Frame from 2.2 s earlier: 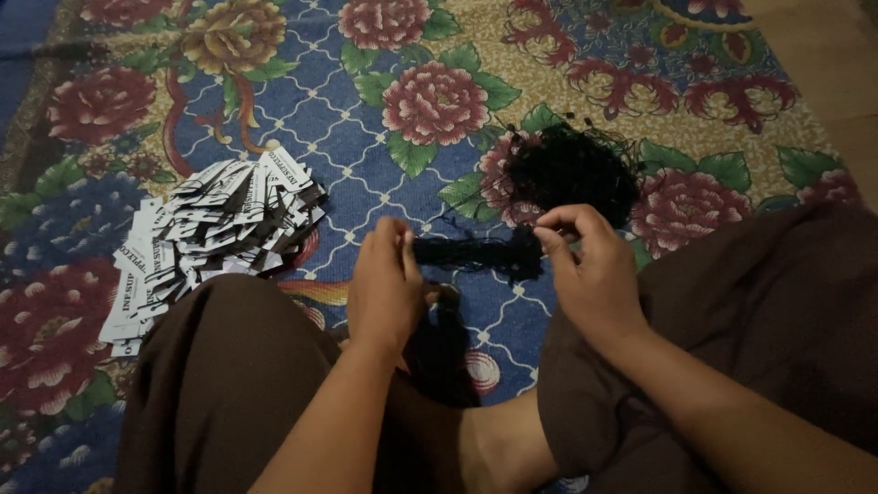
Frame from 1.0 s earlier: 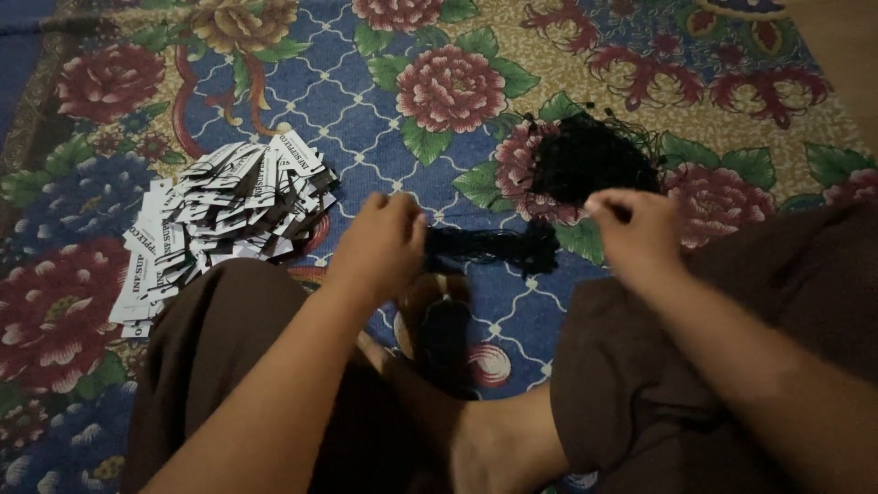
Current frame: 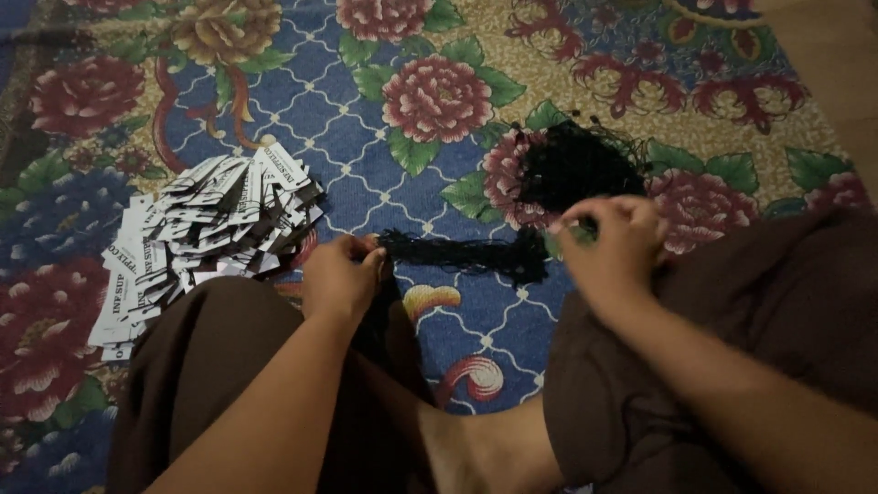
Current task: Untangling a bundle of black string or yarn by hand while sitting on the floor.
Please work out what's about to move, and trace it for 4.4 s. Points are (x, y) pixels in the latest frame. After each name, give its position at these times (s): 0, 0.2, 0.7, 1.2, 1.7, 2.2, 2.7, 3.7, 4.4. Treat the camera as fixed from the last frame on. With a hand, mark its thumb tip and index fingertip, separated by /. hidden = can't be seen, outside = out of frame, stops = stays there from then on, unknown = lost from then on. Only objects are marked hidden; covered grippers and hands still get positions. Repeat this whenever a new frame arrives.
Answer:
tangled pile of black strings: (579, 167) (579, 167) (569, 126) (585, 154) stops
single black string: hidden hidden hidden hidden hidden hidden (574, 229) (554, 268) (454, 275)
left hand: (381, 256)/(372, 257) (376, 251)/(362, 252) (374, 253)/(357, 253) (377, 252)/(362, 251) (386, 257)/(364, 252) (385, 257)/(364, 252) (419, 275)/(396, 256) (555, 279)/(561, 272) (416, 271)/(437, 280)
right hand: (561, 235)/(572, 220) (569, 197)/(591, 153) (589, 113)/(608, 81) (603, 205)/(613, 189) (547, 197)/(542, 172) (589, 197)/(582, 178) (580, 239)/(591, 206) (568, 228)/(555, 220) (606, 222)/(619, 204)

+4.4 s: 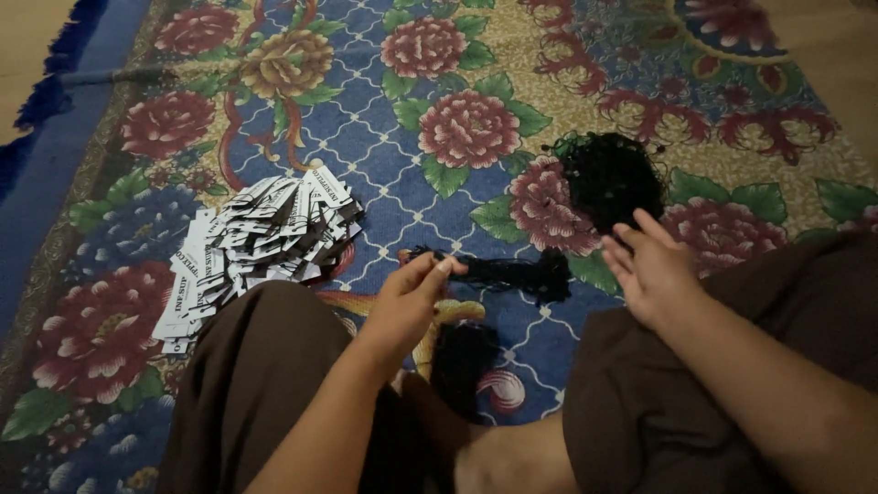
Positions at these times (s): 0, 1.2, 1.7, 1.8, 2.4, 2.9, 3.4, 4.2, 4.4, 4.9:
single black string: (480, 272) (508, 267) (489, 257) (486, 256) hidden hidden hidden hidden hidden hidden
single black string: hidden hidden hidden hidden hidden hidden (563, 204) (550, 255) (528, 254) (494, 253)
left hand: (445, 266)/(464, 276) (458, 282)/(464, 293) (410, 259)/(415, 258) (412, 259)/(413, 253) (408, 257)/(410, 246) (399, 256)/(394, 249) (448, 257)/(428, 232) (548, 261)/(556, 253) (509, 251)/(529, 256) (498, 260)/(504, 277)
right hand: (628, 233)/(642, 217) (559, 249)/(560, 246) (571, 256)/(570, 254) (570, 264)/(571, 259) (580, 246)/(597, 251) (610, 200)/(610, 193) (566, 205)/(579, 202) (570, 200)/(558, 199) (609, 192)/(612, 196) (498, 255)/(494, 245)

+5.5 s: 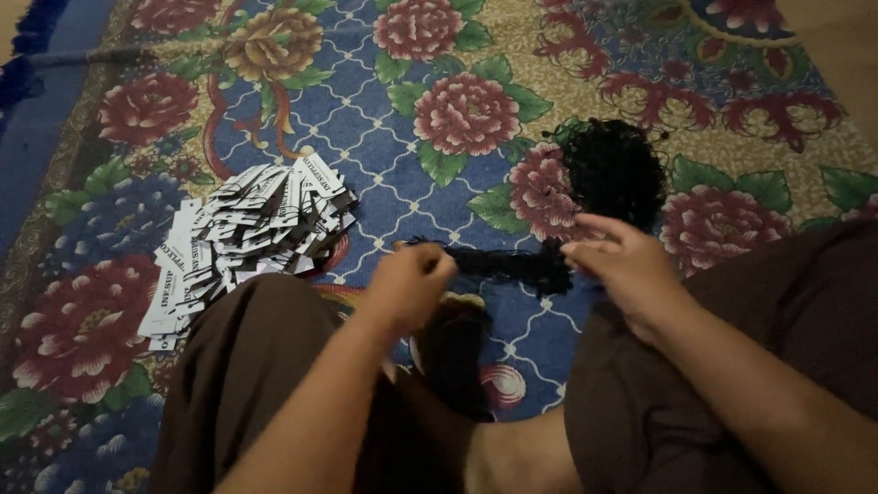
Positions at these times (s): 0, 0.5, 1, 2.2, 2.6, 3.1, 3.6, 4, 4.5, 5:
single black string: (508, 255) (482, 253) hidden hidden hidden hidden hidden hidden hidden hidden
single black string: hidden hidden hidden (539, 259) (548, 247) (544, 249) (531, 290) (487, 273) (492, 278) (474, 250)
left hand: (449, 265)/(455, 277) (403, 254)/(402, 255) (407, 254)/(393, 261) (550, 282)/(551, 221) (535, 256)/(538, 253) (527, 252)/(533, 259) (512, 286)/(523, 300) (475, 274)/(477, 284) (480, 278)/(482, 287) (396, 237)/(394, 255)
right hand: (571, 252)/(583, 214) (563, 265)/(569, 234) (576, 232)/(589, 231) (538, 262)/(546, 252) (556, 246)/(565, 245) (568, 245)/(569, 238) (599, 233)/(601, 217) (509, 288)/(506, 235) (509, 290)/(502, 280) (555, 263)/(551, 259)

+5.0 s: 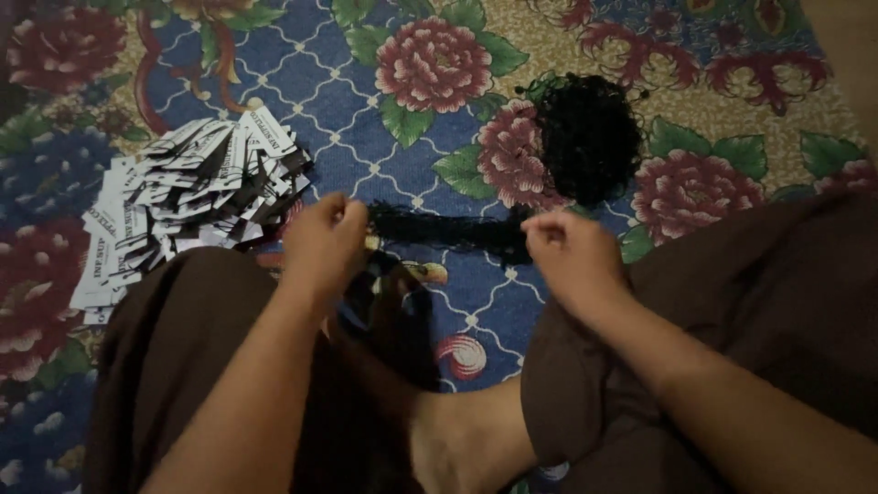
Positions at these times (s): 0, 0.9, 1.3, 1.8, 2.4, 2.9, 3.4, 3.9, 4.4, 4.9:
single black string: hidden hidden hidden hidden hidden hidden (550, 181) (538, 183) (556, 176) (521, 202)
left hand: (361, 208)/(360, 228) (373, 238)/(369, 230) (371, 225)/(358, 228) (371, 231)/(358, 233) (371, 233)/(359, 231) (389, 226)/(375, 214) (443, 204)/(431, 175) (545, 194)/(548, 171) (547, 152)/(552, 154) (492, 200)/(488, 206)
right hand: (531, 236)/(528, 232) (527, 250)/(529, 243) (550, 186)/(546, 165) (579, 178)/(579, 166) (575, 186)/(577, 165) (576, 182)/(562, 153) (565, 188)/(577, 180) (540, 174)/(559, 171) (583, 157)/(584, 172) (558, 182)/(566, 180)

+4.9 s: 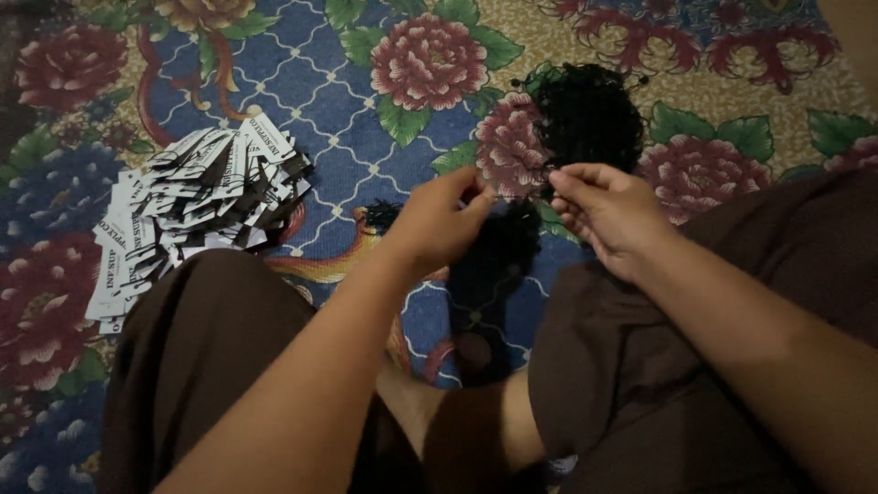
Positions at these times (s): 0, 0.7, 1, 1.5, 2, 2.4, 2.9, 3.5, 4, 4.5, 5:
single black string: (521, 196) (445, 232) (444, 236) hidden hidden hidden hidden hidden hidden hidden hidden
single black string: hidden hidden hidden hidden hidden hidden hidden hidden (557, 165) (553, 173) (589, 147)
left hand: (490, 195)/(487, 202) (373, 235)/(376, 234) (372, 235)/(371, 237) (373, 238)/(366, 240) (359, 230)/(358, 235) (359, 230)/(353, 232) (360, 220)/(350, 219) (361, 224)/(350, 218) (470, 210)/(460, 190) (557, 181)/(566, 168) (592, 184)/(595, 150)
right hand: (559, 175)/(567, 173) (517, 236)/(515, 219) (514, 251)/(511, 238) (510, 217)/(526, 215) (558, 182)/(546, 176) (571, 175)/(571, 163) (562, 175)/(562, 165) (582, 178)/(588, 157) (556, 166)/(577, 146) (551, 176)/(554, 155) (602, 142)/(608, 150)

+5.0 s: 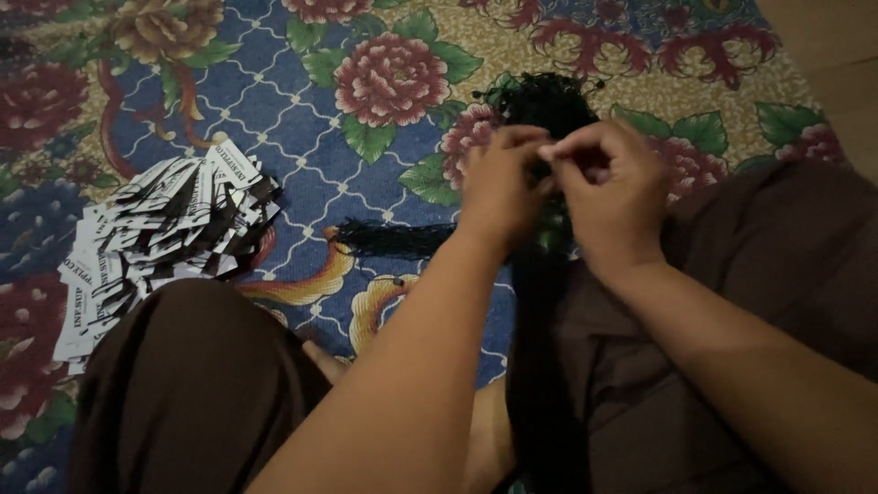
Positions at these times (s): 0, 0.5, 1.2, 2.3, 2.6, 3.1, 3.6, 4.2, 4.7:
single black string: (545, 151) (555, 143) (554, 186) (410, 229) (418, 233) (418, 231) (418, 231) hidden hidden
left hand: (553, 186)/(554, 153) (511, 155)/(511, 158) (548, 183)/(560, 186) (331, 243)/(331, 247) (339, 249)/(339, 249) (337, 250)/(339, 253) (332, 241)/(330, 249) (318, 224)/(319, 242) (316, 223)/(316, 236)
right hand: (553, 146)/(558, 153) (601, 133)/(606, 148) (545, 195)/(539, 195) (488, 237)/(482, 214) (502, 235)/(497, 214) (502, 235)/(496, 215) (502, 232)/(498, 208) (577, 181)/(578, 168) (507, 169)/(509, 151)

